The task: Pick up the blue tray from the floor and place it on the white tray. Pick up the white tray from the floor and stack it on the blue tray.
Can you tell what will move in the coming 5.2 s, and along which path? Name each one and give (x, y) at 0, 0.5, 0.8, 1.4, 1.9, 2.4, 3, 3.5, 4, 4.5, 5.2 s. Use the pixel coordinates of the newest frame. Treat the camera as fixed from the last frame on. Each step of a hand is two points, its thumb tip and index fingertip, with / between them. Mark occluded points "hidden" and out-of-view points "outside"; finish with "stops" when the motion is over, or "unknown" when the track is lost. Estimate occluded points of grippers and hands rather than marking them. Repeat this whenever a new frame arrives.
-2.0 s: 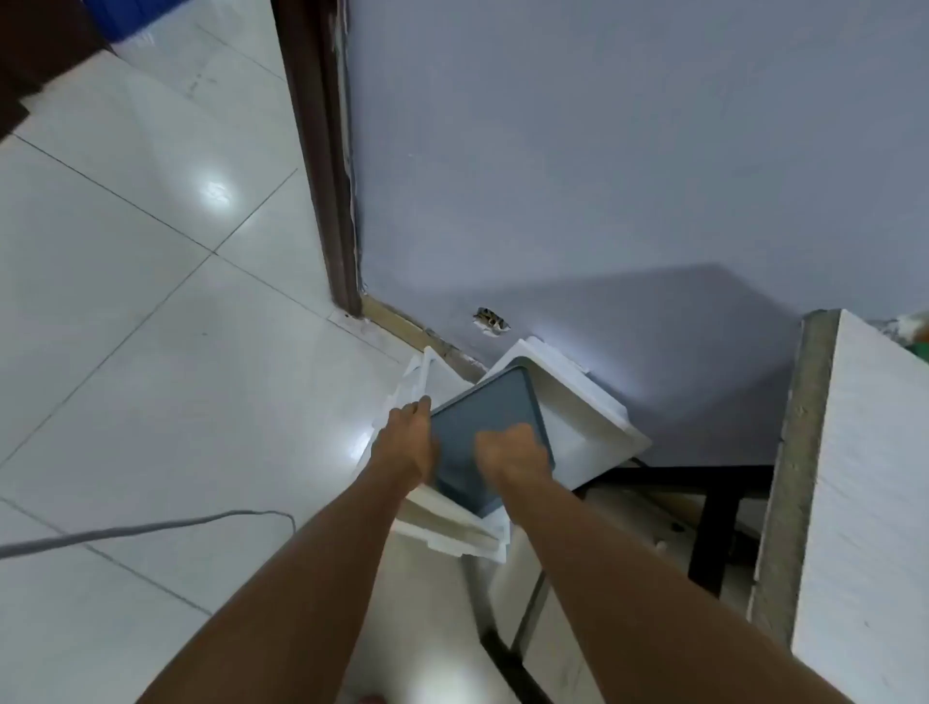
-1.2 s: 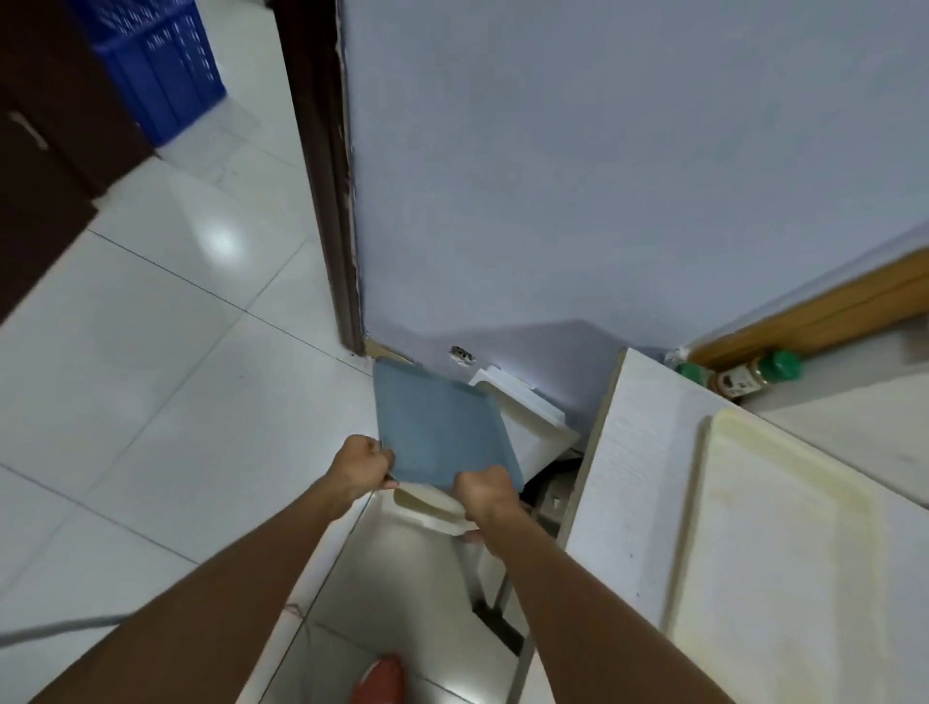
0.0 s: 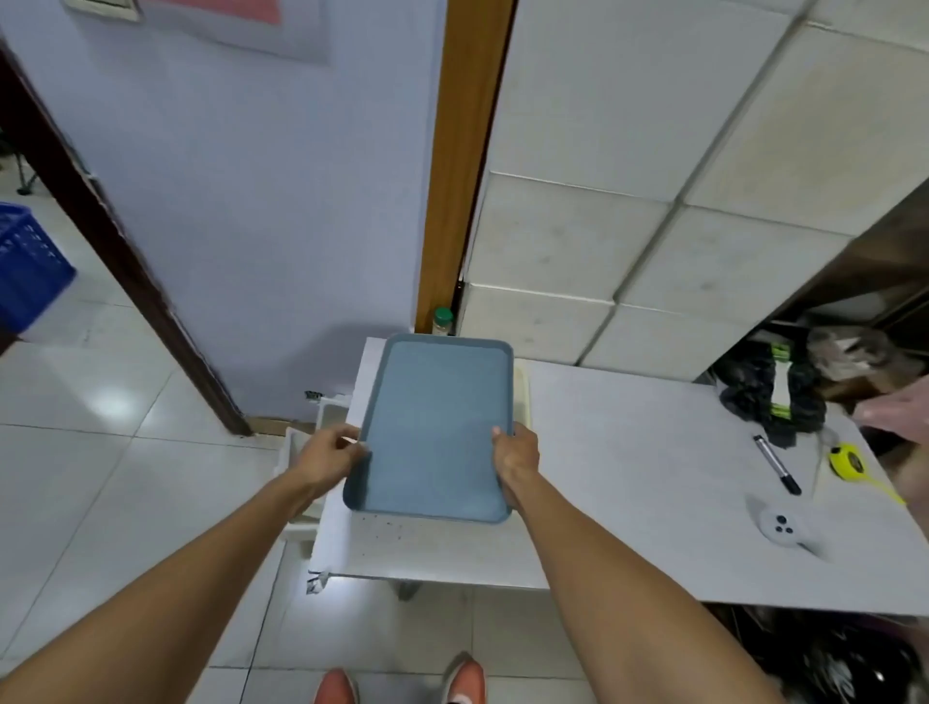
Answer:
blue tray: (436, 427) (480, 440) (470, 430) (465, 429) (476, 402) stops
deep white plastic tray: (334, 417) (334, 417) (334, 417) (334, 417) (334, 417) (334, 417) (328, 433) (281, 412) (213, 381) (333, 376) (486, 409)
left hand: (361, 445)/(363, 439) (447, 443)/(448, 440) (427, 459)/(416, 423) (417, 462)/(412, 418) (264, 443)/(247, 430) (249, 467)/(256, 481) (257, 486)/(262, 485) (269, 452)/(271, 468) (185, 465)/(176, 456) (255, 463)/(248, 430) (407, 446)/(410, 421)
right hand: (494, 430)/(488, 431) (528, 448)/(540, 441) (516, 430)/(537, 420) (502, 436)/(530, 417) (358, 372)/(356, 361) (305, 431)/(310, 425) (335, 414)/(338, 399) (298, 373)/(308, 355) (288, 377)/(297, 367) (426, 412)/(423, 402) (545, 457)/(546, 451)

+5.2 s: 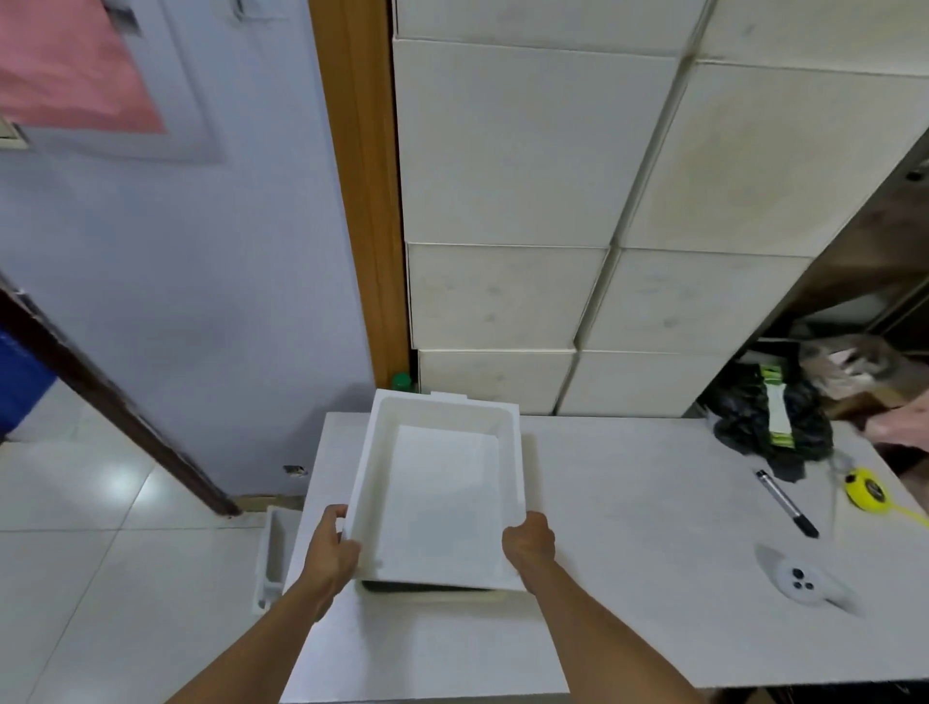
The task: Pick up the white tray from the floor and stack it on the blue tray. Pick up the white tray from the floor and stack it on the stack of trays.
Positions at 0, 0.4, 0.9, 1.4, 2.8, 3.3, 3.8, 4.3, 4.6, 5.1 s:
deep white plastic tray: (282, 556) (282, 556) (282, 556) (282, 556) (282, 556) (282, 556) (282, 556) (282, 556) (282, 556) (282, 537)
left hand: (351, 548)/(355, 516) (352, 558)/(354, 527) (355, 546)/(344, 543) (357, 538)/(358, 529) (358, 538)/(358, 527) (363, 542)/(362, 531) (306, 516)/(312, 516) (163, 577)/(174, 578) (172, 577)/(180, 583) (242, 572)/(238, 575)
right hand: (512, 536)/(516, 525) (514, 525)/(525, 514) (509, 526)/(507, 520) (493, 527)/(502, 527) (501, 535)/(502, 528) (499, 532)/(505, 525) (409, 458)/(427, 436) (227, 499)/(221, 498) (220, 563)/(224, 571) (256, 557)/(261, 565)

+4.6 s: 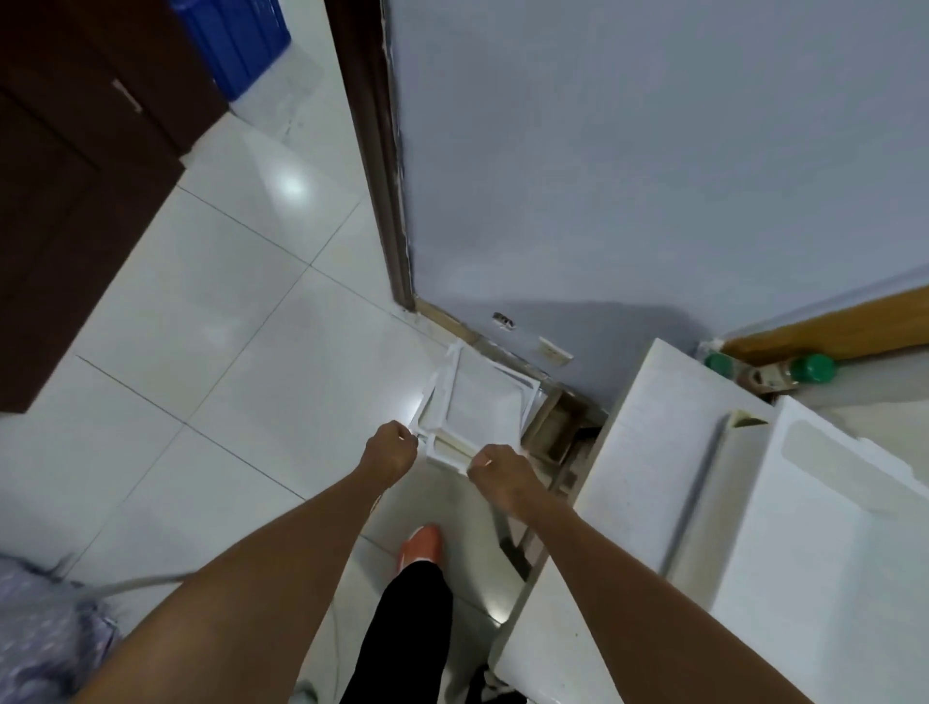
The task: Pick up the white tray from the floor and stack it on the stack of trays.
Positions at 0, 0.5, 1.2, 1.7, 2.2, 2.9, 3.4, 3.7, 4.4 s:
deep white plastic tray: (482, 405) (474, 393) (469, 401) (489, 354) (471, 368) (786, 494) (783, 532) (748, 518) (717, 511)
left hand: (411, 437)/(412, 440) (437, 416)/(428, 411) (468, 411)/(463, 420) (466, 408)/(451, 427) (296, 363)/(306, 371) (763, 648)/(761, 609) (802, 673)/(783, 669) (779, 652)/(756, 640) (741, 634)/(726, 630)
right hand: (475, 469)/(470, 472) (462, 420)/(459, 425) (483, 434)/(482, 439) (481, 416)/(472, 414) (546, 498)/(529, 460) outside outside outside outside/(927, 696)

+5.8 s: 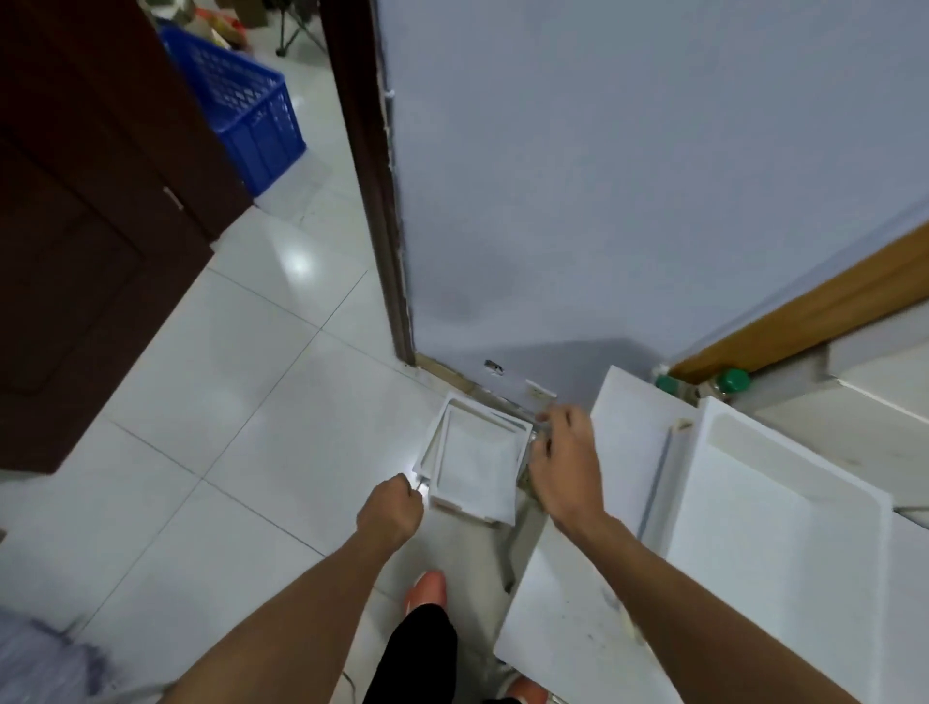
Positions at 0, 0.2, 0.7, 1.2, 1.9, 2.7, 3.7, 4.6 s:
deep white plastic tray: (478, 462) (478, 462) (478, 462) (463, 453) (451, 424) (550, 402) (767, 568) (746, 551)
left hand: (410, 489)/(409, 494) (386, 478)/(383, 485) (423, 475)/(408, 480) (433, 486)/(430, 485) (386, 467)/(395, 459) (456, 492)/(448, 446) (728, 620)/(730, 531) (688, 617)/(734, 535)
right hand: (544, 432)/(536, 416) (474, 476)/(471, 478) (473, 481)/(471, 483) (486, 493)/(486, 498) (496, 455)/(501, 444) (668, 514)/(643, 471) outside outside

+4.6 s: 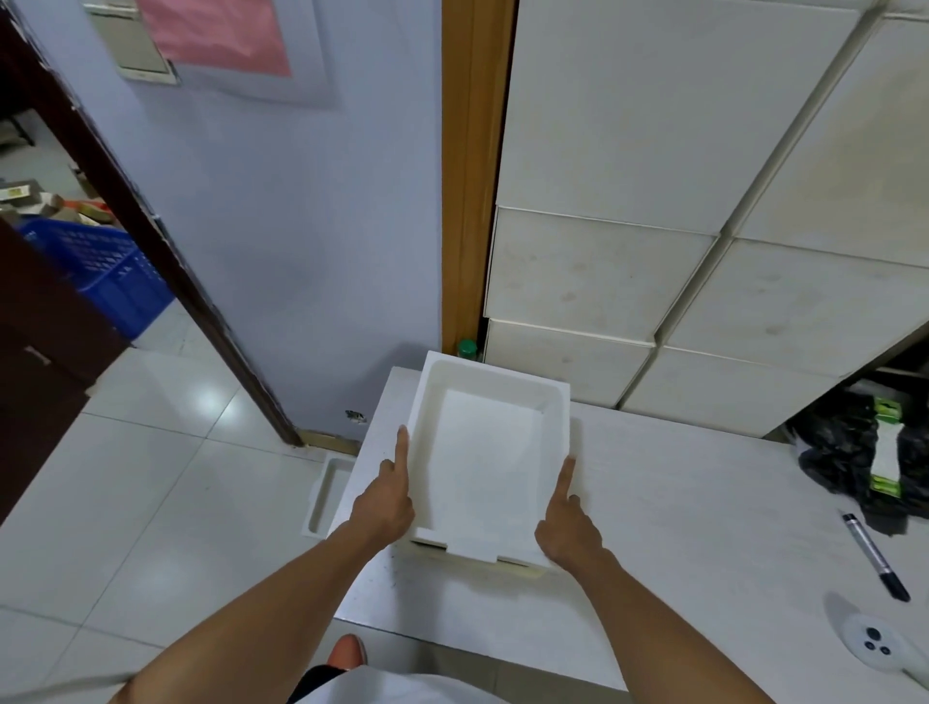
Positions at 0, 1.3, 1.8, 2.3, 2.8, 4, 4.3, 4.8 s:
deep white plastic tray: (485, 457) (505, 427) stops
deep white plastic tray: (332, 495) (332, 495) (332, 495) (332, 495) (344, 495) (222, 455) (220, 422) (403, 412)
left hand: (403, 496)/(402, 421) (243, 483)/(241, 480) (185, 519)/(187, 524) (267, 527)/(270, 527) (313, 523)/(305, 522) (122, 482)/(113, 484) (126, 448)/(124, 442) (293, 438)/(299, 415)
right hand: (551, 525)/(574, 455) (340, 416)/(328, 404) (266, 505)/(273, 514) (299, 500)/(298, 508) (329, 541)/(325, 548) (257, 456)/(252, 448) (285, 420)/(294, 399) (472, 457)/(495, 384)

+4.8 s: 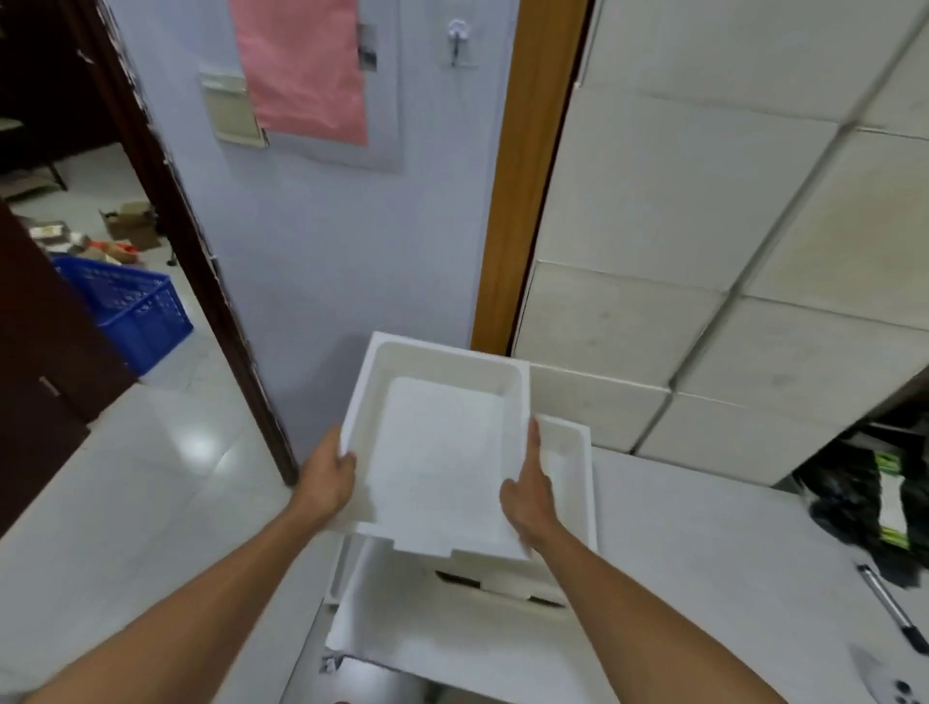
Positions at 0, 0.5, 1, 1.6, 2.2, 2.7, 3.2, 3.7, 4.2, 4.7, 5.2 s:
deep white plastic tray: (438, 444) (516, 493) (510, 489) (514, 500) (516, 476) stops
deep white plastic tray: (343, 569) (343, 569) (343, 569) (343, 569) (343, 569) (343, 569) (343, 569) (364, 546) (346, 545) (280, 506) (237, 435)
left hand: (347, 459)/(351, 438) (452, 473)/(453, 446) (445, 494)/(438, 453) (444, 503)/(439, 463) (270, 497)/(279, 506) (217, 536)/(225, 542) (290, 581)/(295, 584) (329, 593)/(323, 588) (310, 583)/(303, 580) (244, 552)/(237, 548) (171, 519)/(179, 498)
right hand: (513, 485)/(536, 416) (600, 526)/(625, 467) (584, 527)/(609, 466) (576, 533)/(601, 476) (385, 445)/(380, 421) (293, 550)/(297, 554) (346, 574)/(341, 581) (392, 592)/(404, 596) (386, 583)/(400, 580) (333, 539)/(338, 534) (325, 453)/(337, 450)

